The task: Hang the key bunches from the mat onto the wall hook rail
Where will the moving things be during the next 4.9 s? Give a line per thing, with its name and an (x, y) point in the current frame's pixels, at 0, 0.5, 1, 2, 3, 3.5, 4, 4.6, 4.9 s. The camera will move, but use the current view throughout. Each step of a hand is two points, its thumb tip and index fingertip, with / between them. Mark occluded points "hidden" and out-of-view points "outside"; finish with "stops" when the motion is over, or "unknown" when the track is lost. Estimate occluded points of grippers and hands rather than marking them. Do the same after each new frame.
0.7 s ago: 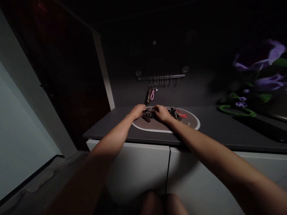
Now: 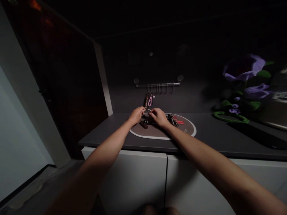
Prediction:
keys with round silver tag: (148, 112) (148, 111) (151, 112) (154, 95) stops
left hand: (143, 111)/(146, 112) (142, 111)/(145, 112) (145, 112)/(148, 114) (143, 110)/(145, 112) (142, 110)/(143, 112) (140, 110)/(142, 111) (141, 113)/(143, 111) (142, 117)/(144, 113) (142, 117)/(144, 115)
right hand: (150, 113)/(150, 113) (153, 110)/(151, 110) (153, 108)/(152, 110) (156, 89)/(155, 91) (155, 90)/(155, 92) (155, 95)/(155, 94) unknown

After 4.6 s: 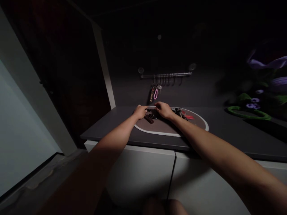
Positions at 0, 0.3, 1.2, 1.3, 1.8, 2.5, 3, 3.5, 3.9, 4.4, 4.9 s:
black-headed key bunch: (149, 112) (150, 111) (149, 110) (149, 108) (150, 107) (152, 104) (155, 104) (158, 103) (162, 98) (164, 88) (163, 88)
left hand: (147, 111)/(149, 107) (147, 111)/(149, 109) (145, 106)/(150, 104) (145, 104)/(150, 102) (146, 102)/(151, 101) (147, 103)/(150, 101) (151, 105)/(153, 102) (152, 105)/(154, 105) (153, 105)/(154, 107) stops
right hand: (156, 108)/(154, 106) (155, 111)/(153, 109) (153, 110)/(151, 109) (151, 108)/(151, 108) (152, 106)/(152, 106) (155, 101)/(153, 101) (156, 99)/(155, 99) (159, 97)/(158, 98) (163, 93)/(163, 94) (167, 81)/(167, 81) (165, 80)/(165, 80)

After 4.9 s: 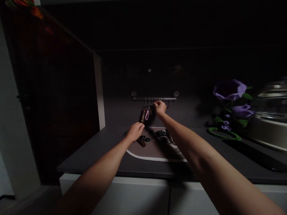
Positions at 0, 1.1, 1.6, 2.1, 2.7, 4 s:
small dark key bunch: hidden hidden hidden (152, 132) (154, 132) (157, 126)
left hand: (144, 126)/(145, 128) (143, 126)/(144, 127) (143, 125)/(144, 126) (150, 126)/(151, 125) (152, 131)/(151, 131) (155, 123)/(155, 124)
right hand: (155, 103)/(154, 103) (155, 105)/(154, 104) (157, 110)/(157, 109) (159, 125)/(158, 123) (159, 129)/(157, 128) (158, 124)/(156, 124)

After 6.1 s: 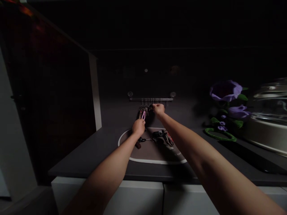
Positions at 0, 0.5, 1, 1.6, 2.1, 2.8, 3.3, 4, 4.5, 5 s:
small metal key bunch: hidden hidden hidden hidden (151, 133) (150, 132) (150, 129) (150, 127) (153, 124) (156, 118)
left hand: (144, 122)/(146, 123) (143, 123)/(145, 124) (142, 124)/(144, 124) (144, 129)/(145, 126) (144, 131)/(145, 130) (146, 130)/(146, 130) (149, 127)/(149, 127) (150, 124)/(150, 123) (151, 122)/(152, 120) (147, 121)/(149, 122)

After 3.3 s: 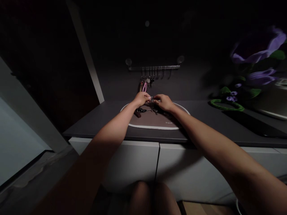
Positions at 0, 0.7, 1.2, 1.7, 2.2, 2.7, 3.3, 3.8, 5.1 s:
small metal key bunch: (152, 100) (152, 98) (155, 95) (158, 88) (159, 80) (156, 80) stops
left hand: (151, 98)/(151, 99) (152, 95)/(152, 95) (153, 93)/(154, 91) (149, 93)/(151, 93) (149, 93)/(150, 94) (148, 93)/(150, 94) (147, 93)/(149, 93) (150, 96)/(150, 95) (142, 109)/(139, 110)
right hand: (154, 101)/(153, 99) (153, 97)/(153, 97) (155, 93)/(156, 93) (159, 86)/(161, 87) (158, 76)/(160, 78) (157, 75)/(157, 77) (159, 78)/(159, 78) (158, 86)/(159, 83) (154, 105)/(150, 103)

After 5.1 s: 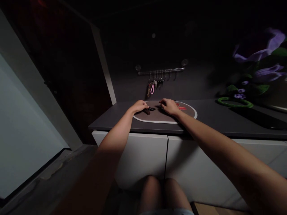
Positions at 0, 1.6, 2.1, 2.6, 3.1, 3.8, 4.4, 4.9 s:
key bunch with brown fob: (148, 110) (151, 108) (159, 99) (168, 84) (165, 84) (165, 85) (164, 87) (165, 88)
left hand: (151, 107)/(148, 109) (153, 97)/(152, 98) (160, 90)/(158, 90) (159, 90)/(159, 92) (158, 94)/(160, 95) (158, 94)/(159, 95) (160, 95)/(161, 96) (162, 98)/(163, 99)
right hand: (162, 104)/(158, 103) (156, 100)/(154, 101) (162, 91)/(162, 92) (169, 76)/(169, 78) (166, 77)/(166, 79) (166, 79)/(166, 80) (166, 82)/(166, 82) (168, 85)/(167, 82)

